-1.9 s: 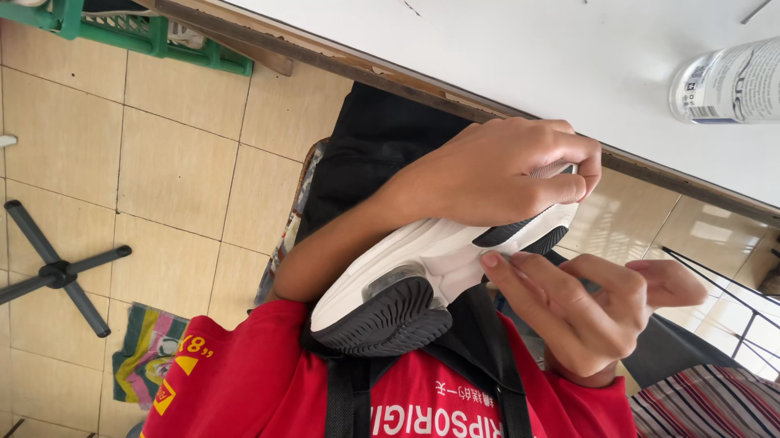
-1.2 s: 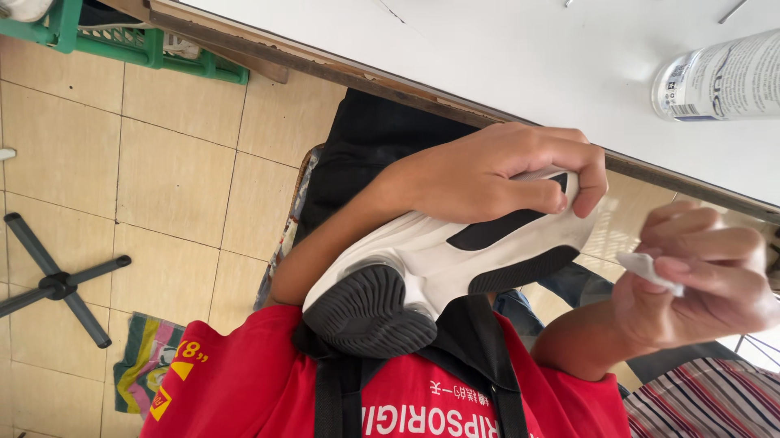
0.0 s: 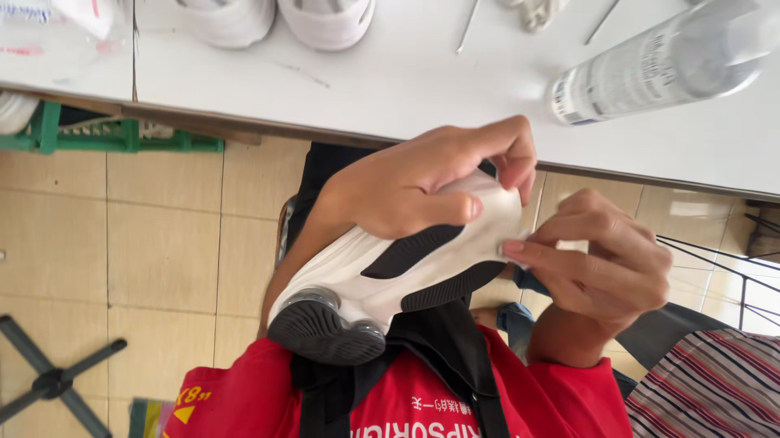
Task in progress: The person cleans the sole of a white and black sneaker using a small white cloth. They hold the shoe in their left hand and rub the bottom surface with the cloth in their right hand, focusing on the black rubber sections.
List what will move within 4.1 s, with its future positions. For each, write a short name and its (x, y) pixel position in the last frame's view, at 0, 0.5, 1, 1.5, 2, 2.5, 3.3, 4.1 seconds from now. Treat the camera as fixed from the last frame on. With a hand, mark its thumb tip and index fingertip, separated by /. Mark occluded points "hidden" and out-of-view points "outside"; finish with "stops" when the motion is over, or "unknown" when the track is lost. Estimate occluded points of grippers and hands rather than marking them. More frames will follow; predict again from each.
white and black sneaker: (400, 274) (413, 238) (395, 233) (395, 232) (399, 235) (400, 234) (399, 234) (399, 226)
small white cloth: (508, 252) (494, 187) (494, 188) (484, 197) (499, 182) (492, 146) (581, 180) (490, 154)
left hand: (480, 206)/(500, 190) (439, 149)/(447, 124) (456, 144)/(518, 146) (450, 156)/(509, 150) (452, 150)/(506, 147) (457, 154)/(510, 148) (446, 162)/(513, 126) (452, 156)/(514, 129)
right hand: (513, 239)/(515, 243) (496, 175)/(490, 177) (500, 178)/(493, 185) (482, 186)/(478, 192) (496, 172)/(495, 181) (494, 137)/(490, 136) (591, 185)/(585, 172) (494, 147)/(488, 145)

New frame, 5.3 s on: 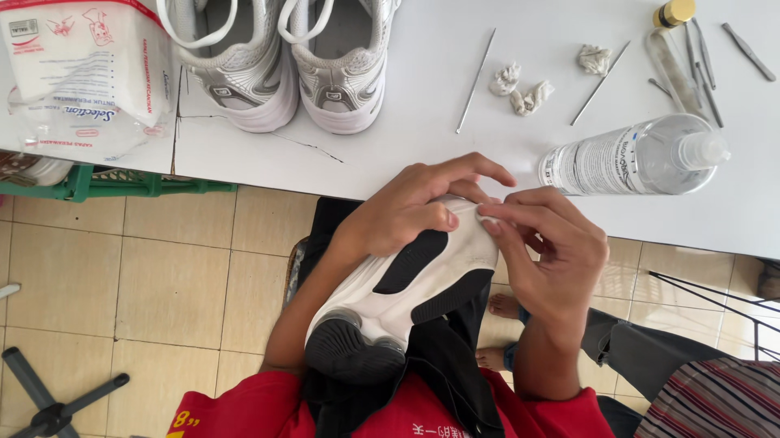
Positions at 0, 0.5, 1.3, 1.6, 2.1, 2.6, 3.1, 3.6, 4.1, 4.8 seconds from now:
white and black sneaker: (401, 290) (403, 291) (405, 294) (405, 295) (404, 293) (403, 299) (404, 297) (401, 296) (403, 303) (403, 308)
small white cloth: (487, 218) (487, 260) (485, 241) (487, 250) (482, 226) (471, 235) (480, 229) (473, 242) (475, 263) (474, 271)
left hand: (451, 227)/(514, 186) (460, 228)/(511, 204) (458, 229)/(505, 217) (459, 229)/(505, 215) (455, 216)/(504, 214) (465, 200)/(498, 223) (473, 200)/(498, 224) (479, 202)/(500, 223) (478, 206)/(498, 232) (480, 216)/(495, 233)
right hand: (487, 213)/(486, 211) (489, 249)/(484, 258) (485, 236)/(482, 237) (483, 242)/(482, 245) (479, 220)/(478, 218) (468, 227)/(465, 224) (478, 222)/(476, 222) (471, 232)/(471, 236) (478, 252)/(469, 255) (478, 266)/(471, 257)

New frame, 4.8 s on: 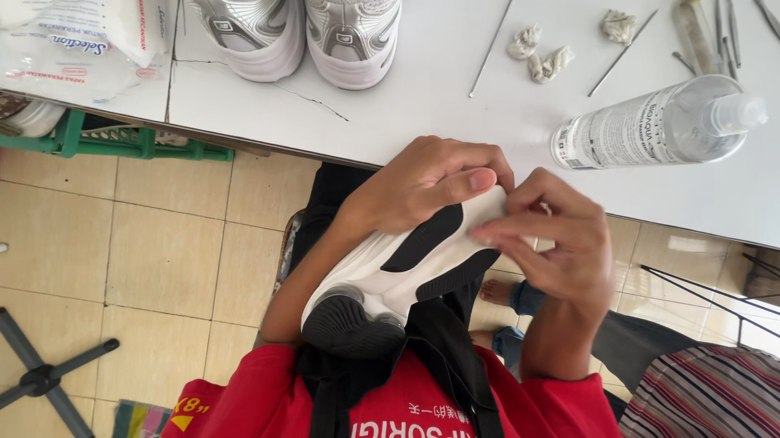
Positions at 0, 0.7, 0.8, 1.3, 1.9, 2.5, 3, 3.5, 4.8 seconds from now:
white and black sneaker: (406, 271) (405, 270) (405, 271) (406, 271) (407, 265) (403, 266) (404, 266) (403, 265) (396, 254)
small white cloth: (480, 240) (493, 219) (497, 247) (497, 241) (502, 199) (504, 192) (505, 190) (499, 223) (499, 212)
left hand: (495, 175)/(505, 200) (492, 177)/(506, 202) (495, 188)/(506, 206) (494, 194)/(508, 205) (471, 196)/(514, 164) (468, 195)/(518, 161) (465, 189)/(517, 158) (460, 189)/(515, 161) (470, 178)/(509, 169)
right hand: (484, 235)/(478, 225) (491, 215)/(495, 206) (494, 243)/(492, 230) (494, 243)/(499, 232) (503, 198)/(499, 189) (507, 193)/(501, 184) (511, 189)/(503, 180) (497, 222)/(491, 217) (499, 215)/(503, 203)

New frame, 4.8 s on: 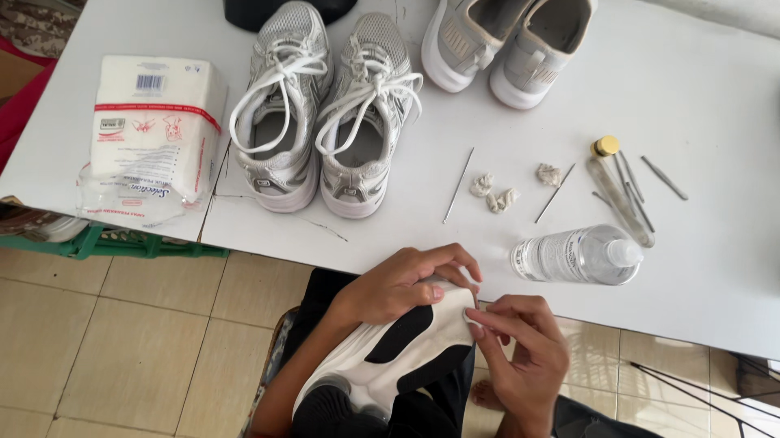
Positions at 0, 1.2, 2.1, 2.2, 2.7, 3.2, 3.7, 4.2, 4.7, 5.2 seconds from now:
small white cloth: (472, 318) (474, 295) (472, 288) (470, 311) (471, 316) (474, 327) (471, 342) (459, 307) (444, 311) (513, 330)
right hand: (472, 320)/(474, 310) (472, 295)/(471, 288) (468, 285)/(468, 281) (466, 314)/(471, 310) (468, 318)/(471, 312) (469, 326)/(470, 319) (463, 341)/(467, 335) (452, 304)/(460, 295) (439, 302)/(446, 302) (521, 335)/(516, 321)

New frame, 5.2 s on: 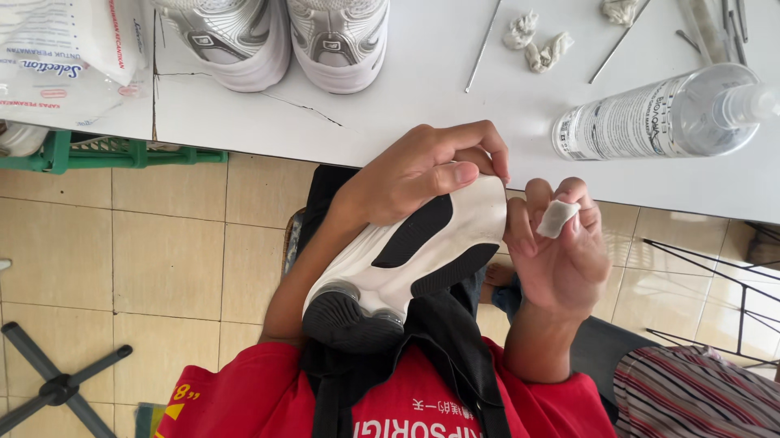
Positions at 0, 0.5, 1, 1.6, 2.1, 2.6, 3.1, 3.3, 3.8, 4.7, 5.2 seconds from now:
small white cloth: (556, 219) (488, 215) (475, 223) (454, 236) (441, 250) (458, 231) (442, 253) (469, 228) (439, 260) (431, 262) (460, 240)
right hand: (566, 224)/(560, 209) (489, 225)/(484, 222) (473, 236)/(478, 228) (457, 248)/(454, 237) (440, 251)/(437, 253) (472, 219)/(459, 237) (445, 250)/(445, 263) (468, 231)/(468, 236) (449, 258)/(432, 261) (450, 250)/(424, 254) (470, 235)/(457, 237)

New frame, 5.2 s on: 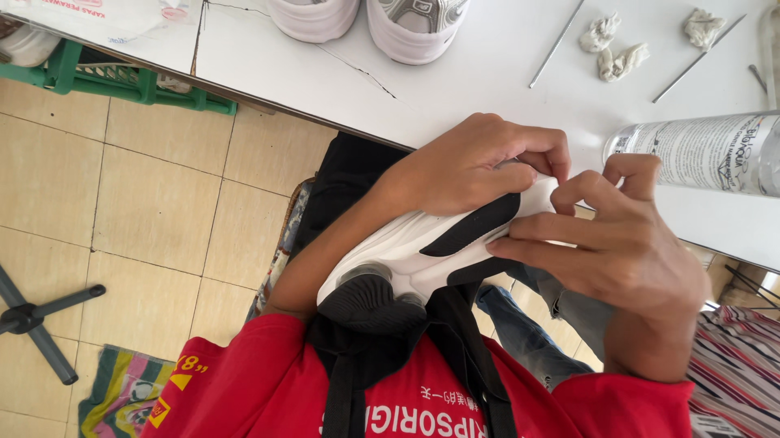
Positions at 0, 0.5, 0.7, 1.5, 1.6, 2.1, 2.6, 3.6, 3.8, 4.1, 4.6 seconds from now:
white and black sneaker: (435, 254) (436, 255) (435, 254) (423, 275) (428, 278) (451, 275) (403, 293) (387, 272) stops
small white cloth: (497, 240) (472, 253) (482, 239) (661, 268) (630, 260) (573, 235) (558, 283) (424, 294) (416, 301) (426, 304) hidden
left hand: (526, 175)/(557, 186) (528, 174)/(557, 188) (522, 171)/(552, 188) (527, 208)/(559, 217) (527, 219)/(551, 232) (497, 208)/(522, 205) (426, 261)/(459, 215) (396, 256)/(432, 190) (400, 253)/(433, 190) (400, 259)/(434, 196) (401, 260)/(435, 201)
right hand: (509, 237)/(494, 236) (488, 243)/(472, 248) (493, 240)/(479, 241) (666, 283)/(696, 272) (638, 272)/(662, 258) (586, 243)/(599, 235) (571, 282)/(563, 276) (428, 293)/(386, 287) (414, 293)/(376, 291) (425, 303)/(389, 300) (466, 308)/(464, 306)

